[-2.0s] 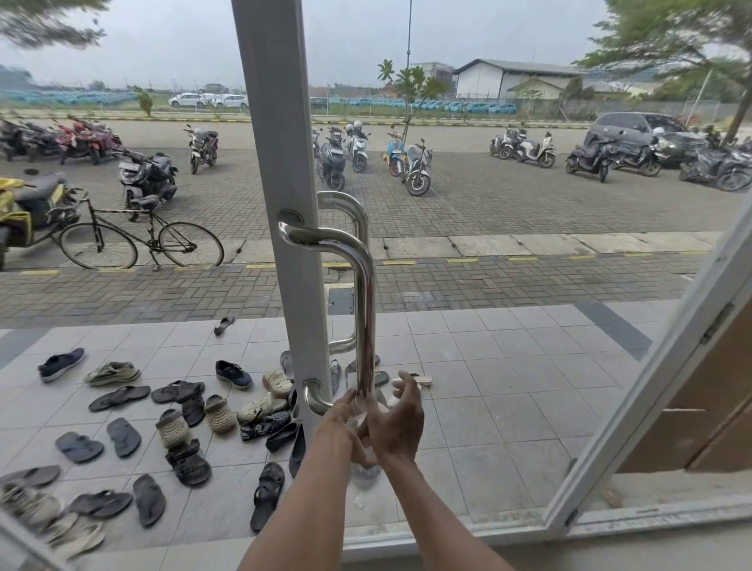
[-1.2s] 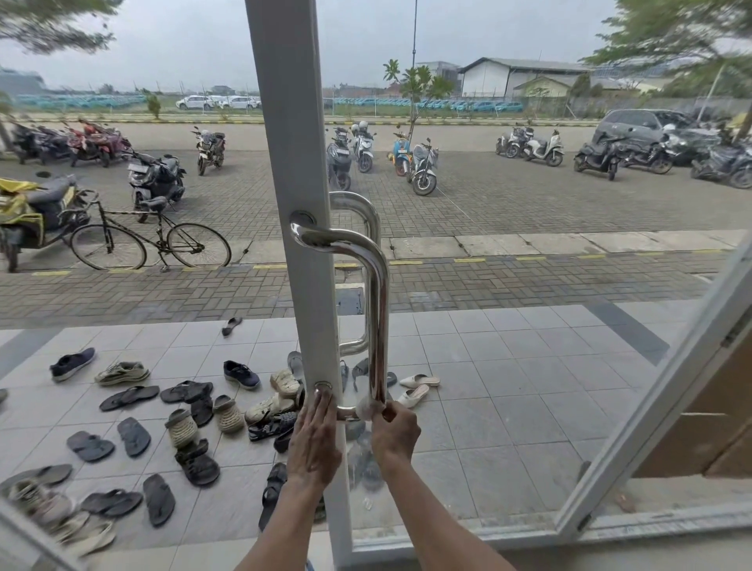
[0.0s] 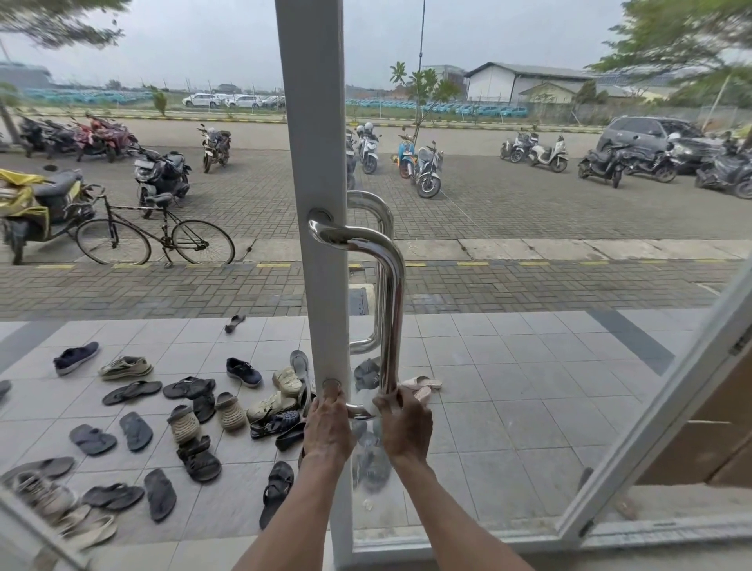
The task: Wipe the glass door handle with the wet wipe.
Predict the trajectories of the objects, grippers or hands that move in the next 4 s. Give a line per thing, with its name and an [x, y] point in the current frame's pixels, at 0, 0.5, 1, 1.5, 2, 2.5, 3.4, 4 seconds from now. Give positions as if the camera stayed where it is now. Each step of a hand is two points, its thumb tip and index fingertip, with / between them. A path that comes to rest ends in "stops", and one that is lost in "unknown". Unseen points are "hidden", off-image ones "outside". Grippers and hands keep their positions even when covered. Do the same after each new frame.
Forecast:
white wet wipe: [399, 396] [379, 343] [381, 329] [381, 370] [379, 375] [379, 332] [381, 327] [380, 289]
left hand: [348, 424]/[345, 396] [345, 423]/[345, 401] [338, 418]/[343, 400] [334, 417]/[343, 399] [337, 419]/[342, 393] [340, 420]/[342, 395] [351, 425]/[344, 399] [327, 365]/[334, 311]
right hand: [375, 397]/[383, 397] [375, 347]/[390, 342] [375, 311]/[387, 308] [375, 354]/[385, 351] [374, 365]/[381, 361] [373, 322]/[385, 318] [377, 311]/[387, 308] [378, 272]/[388, 272]

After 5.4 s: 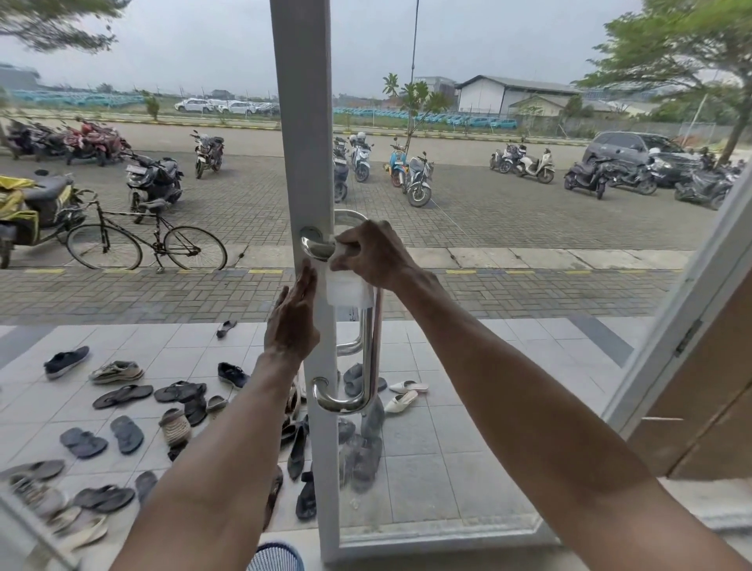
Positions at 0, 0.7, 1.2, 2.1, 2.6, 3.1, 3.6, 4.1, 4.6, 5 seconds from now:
white wet wipe: [348, 286] [331, 284] [328, 287] [321, 291] [342, 285] [347, 291] [352, 293] [346, 293] [351, 298] [357, 311]
left hand: [295, 329]/[309, 270] [314, 326]/[308, 275] [327, 315]/[316, 285] [334, 326]/[312, 284] [335, 329]/[308, 271] [337, 329]/[308, 272] [335, 329]/[308, 270] [335, 332]/[308, 269] [329, 329]/[308, 270] [329, 327]/[309, 269]
right hand: [332, 272]/[338, 250] [321, 262]/[337, 260] [300, 228]/[295, 227] [322, 252]/[320, 252] [335, 260]/[336, 256] [352, 256]/[348, 258] [354, 271]/[356, 267] [347, 267]/[350, 266] [358, 271]/[360, 269] [366, 281]/[369, 273]

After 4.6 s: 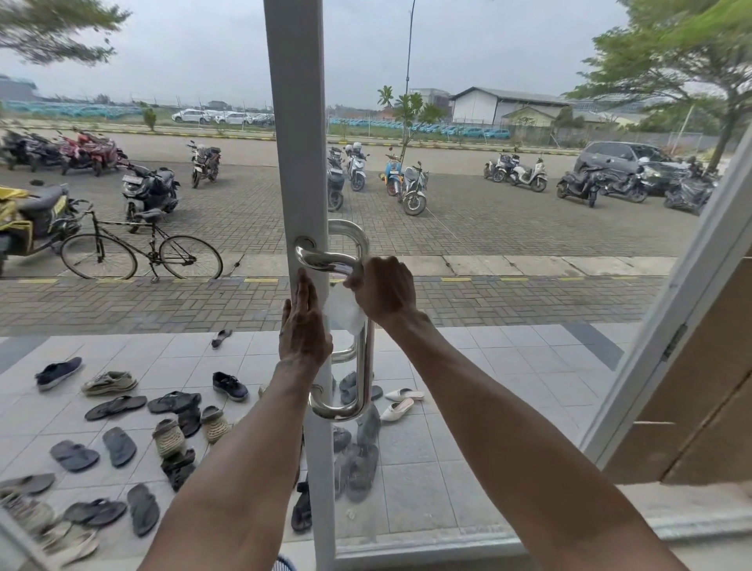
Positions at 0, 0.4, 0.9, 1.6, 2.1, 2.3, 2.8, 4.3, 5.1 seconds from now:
white wet wipe: [344, 306] [350, 318] [344, 319] [335, 301] [340, 309] [343, 303] [345, 310] [341, 311] [368, 335]
right hand: [351, 279]/[353, 277] [359, 289]/[362, 281] [359, 295]/[366, 285] [338, 280]/[353, 286] [341, 291]/[346, 304] [342, 277]/[348, 281] [341, 298]/[354, 303] [331, 298]/[361, 317] [355, 335]/[364, 329]

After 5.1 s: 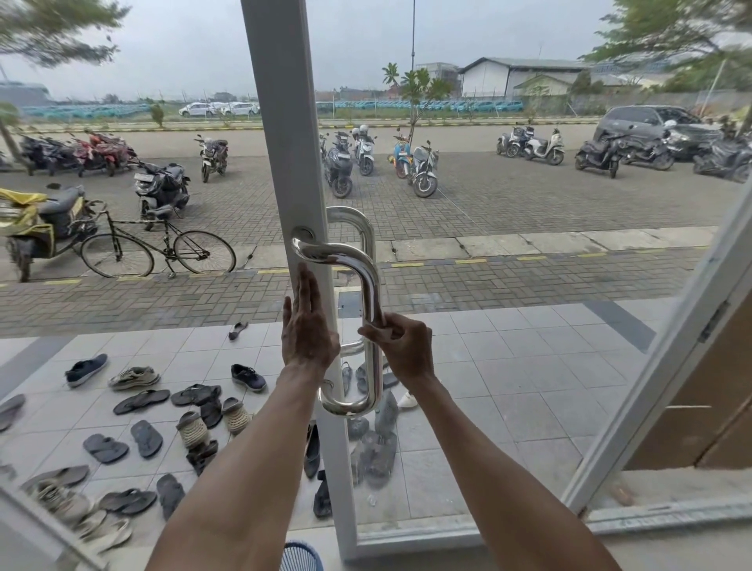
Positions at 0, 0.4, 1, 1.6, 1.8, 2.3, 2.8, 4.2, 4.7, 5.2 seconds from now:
white wet wipe: [374, 328] [372, 313] [372, 315] [373, 338] [370, 353] [372, 342] [373, 371] [323, 402] [320, 405] [316, 409]
right hand: [360, 330]/[370, 322] [374, 308]/[378, 297] [374, 311]/[380, 305] [377, 334]/[385, 337] [372, 350]/[383, 354] [363, 335]/[385, 331] [362, 366]/[381, 363] [325, 390]/[319, 408] unknown

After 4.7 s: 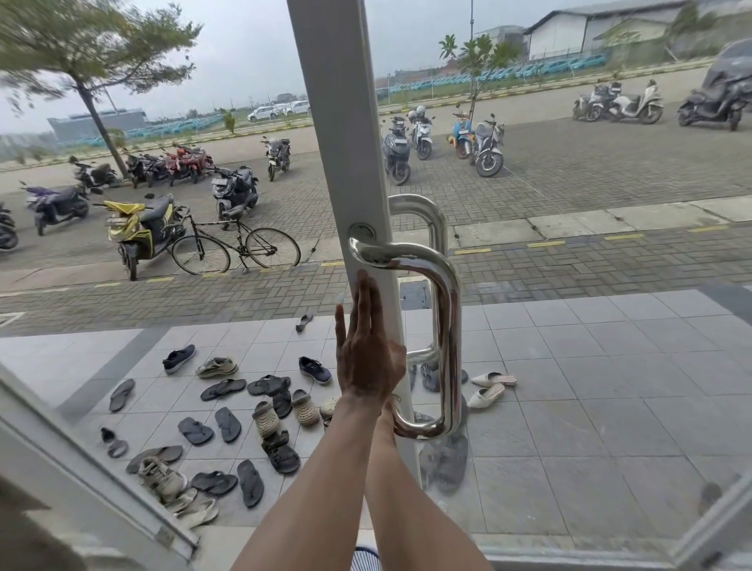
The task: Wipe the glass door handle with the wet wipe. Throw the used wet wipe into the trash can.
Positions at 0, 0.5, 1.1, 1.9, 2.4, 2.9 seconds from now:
white wet wipe: [387, 428] [383, 431] [388, 437] [329, 503] [319, 566] outside

